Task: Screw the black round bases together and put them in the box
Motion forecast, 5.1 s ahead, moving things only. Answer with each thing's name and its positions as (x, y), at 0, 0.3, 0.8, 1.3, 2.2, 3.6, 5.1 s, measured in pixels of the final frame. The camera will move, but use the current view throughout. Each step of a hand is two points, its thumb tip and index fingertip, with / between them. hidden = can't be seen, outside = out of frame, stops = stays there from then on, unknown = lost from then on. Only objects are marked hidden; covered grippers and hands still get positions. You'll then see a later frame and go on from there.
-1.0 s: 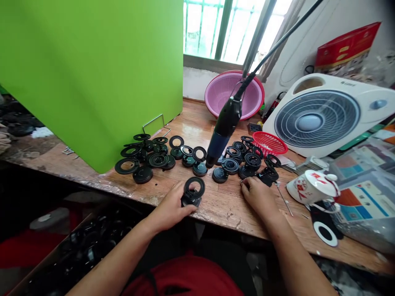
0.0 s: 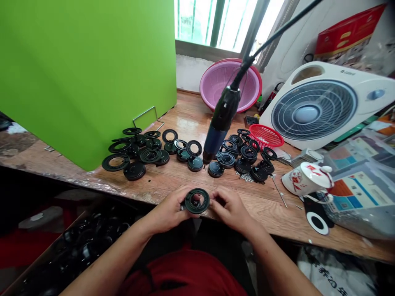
blue and black electric screwdriver: (220, 125) (220, 125) (220, 125) (220, 125) (220, 125) (277, 219) (242, 171)
black round base with ring: (196, 201) (197, 201) (196, 201) (196, 200) (197, 201) (181, 220) hidden
left hand: (202, 214)/(206, 199) (202, 213)/(207, 196) (202, 212)/(207, 199) (202, 212)/(206, 200) (203, 211)/(206, 198) (190, 201)/(196, 199) (69, 197)/(73, 194)
right hand: (212, 201)/(211, 203) (207, 205)/(205, 206) (205, 204)/(203, 207) (204, 201)/(201, 205) (202, 203)/(201, 207) (212, 236)/(219, 188) (227, 178)/(235, 153)

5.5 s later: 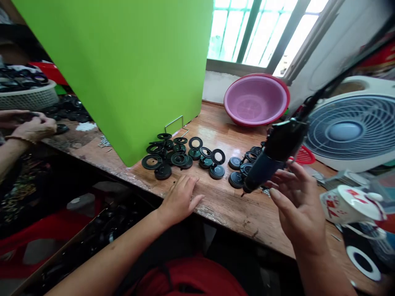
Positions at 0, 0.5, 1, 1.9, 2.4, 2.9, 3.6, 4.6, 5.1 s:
blue and black electric screwdriver: (275, 154) (275, 154) (275, 154) (275, 154) (275, 154) (289, 175) (302, 213) (268, 202) (282, 160)
black round base with ring: (217, 166) (218, 165) (198, 181) (218, 217) (219, 213) (201, 215) (204, 218) hidden hidden
left hand: (201, 194)/(200, 181) (222, 176)/(215, 165) (201, 193)/(200, 172) (217, 221)/(222, 209) (217, 220)/(221, 215) (209, 200)/(211, 201) (213, 203)/(214, 207) (114, 217)/(108, 216) (152, 187)/(145, 177)
right hand: (272, 190)/(291, 164) (270, 195)/(264, 192) (254, 199)/(254, 203) (224, 212)/(220, 214) (242, 189)/(240, 178) (247, 191)/(246, 165) (250, 215)/(259, 191) (259, 202)/(260, 192) (258, 186)/(264, 166)

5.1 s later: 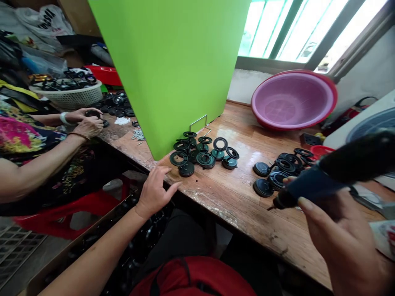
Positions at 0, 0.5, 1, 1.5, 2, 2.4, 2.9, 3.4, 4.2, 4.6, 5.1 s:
blue and black electric screwdriver: (333, 173) (277, 141) stops
black round base with ring: (183, 165) (187, 174) (209, 196) (229, 201) (245, 217) (247, 221) (248, 225) (248, 226) (249, 228) (249, 228) (244, 219)
left hand: (177, 182)/(171, 171) (202, 184)/(194, 175) (211, 206)/(213, 190) (224, 206)/(230, 201) (241, 219)/(245, 216) (240, 222)/(245, 217) (240, 226)/(247, 217) (239, 226)/(246, 219) (238, 226)/(245, 219) (239, 225)/(245, 218) (244, 227)/(248, 219)
right hand: (301, 198)/(310, 176) (315, 211)/(309, 209) (303, 208)/(299, 208) (305, 209)/(303, 212) (255, 216)/(252, 218) (250, 218)/(243, 217) (250, 220)/(244, 221) (251, 221)/(245, 224) (249, 221)/(243, 222) (250, 222)/(246, 224) (324, 191)/(329, 177)

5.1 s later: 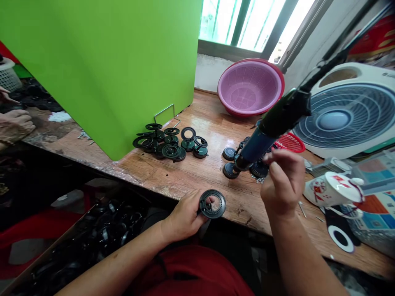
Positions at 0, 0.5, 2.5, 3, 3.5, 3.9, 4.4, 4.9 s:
blue and black electric screwdriver: (272, 130) (290, 158) (267, 188) (243, 116) stops
black round base with ring: (211, 205) (194, 208) hidden hidden hidden hidden hidden hidden
black round base with ring: (232, 169) (232, 169) (232, 169) (232, 169) (232, 169) (238, 166) (240, 213) (242, 219)
left hand: (211, 212)/(215, 203) (203, 193)/(204, 198) outside unknown
right hand: (269, 166)/(272, 154) (257, 177)/(248, 150) (258, 187)/(266, 164) (281, 186)/(292, 166) (266, 187)/(264, 185) (266, 187)/(267, 189) (252, 202)/(251, 205) (245, 217)/(241, 217)

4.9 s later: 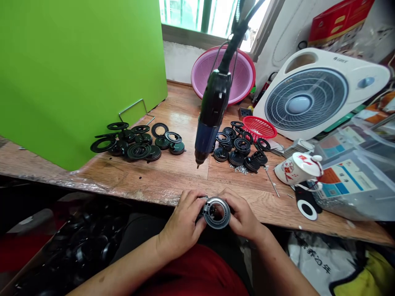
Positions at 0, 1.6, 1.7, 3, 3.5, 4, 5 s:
blue and black electric screwdriver: (212, 117) (217, 118) (226, 125) (252, 203) (201, 237) (216, 180) (231, 129)
black round base with ring: (216, 213) (187, 190) (182, 194) (172, 210) (163, 257) (73, 233) hidden
black round base with ring: (139, 151) (139, 151) (139, 151) (139, 151) (139, 151) (139, 151) (159, 160)
left hand: (205, 215)/(212, 206) (186, 197)/(189, 190) (187, 198)/(187, 190) (182, 193)/(181, 196) (181, 238)/(173, 242) (84, 235)/(78, 233) (156, 164)/(155, 165)
right hand: (221, 209)/(217, 210) (198, 134)/(215, 108) (202, 146)/(220, 118) (194, 220)/(190, 202) (178, 249)/(166, 254) unknown

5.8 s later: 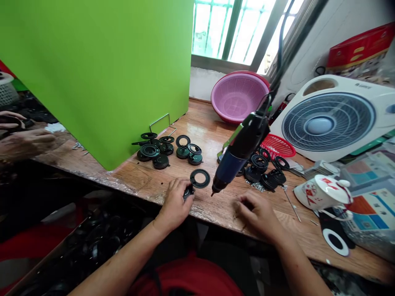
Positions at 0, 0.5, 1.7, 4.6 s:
black round base with ring: (194, 185) (208, 221) (209, 214) hidden
left hand: (193, 195)/(194, 189) (198, 225)/(209, 208) (204, 221)/(206, 214) (163, 165)/(162, 158)
right hand: (240, 203)/(239, 205) (211, 217)/(209, 215) (229, 201)/(227, 201) (262, 181)/(264, 174)

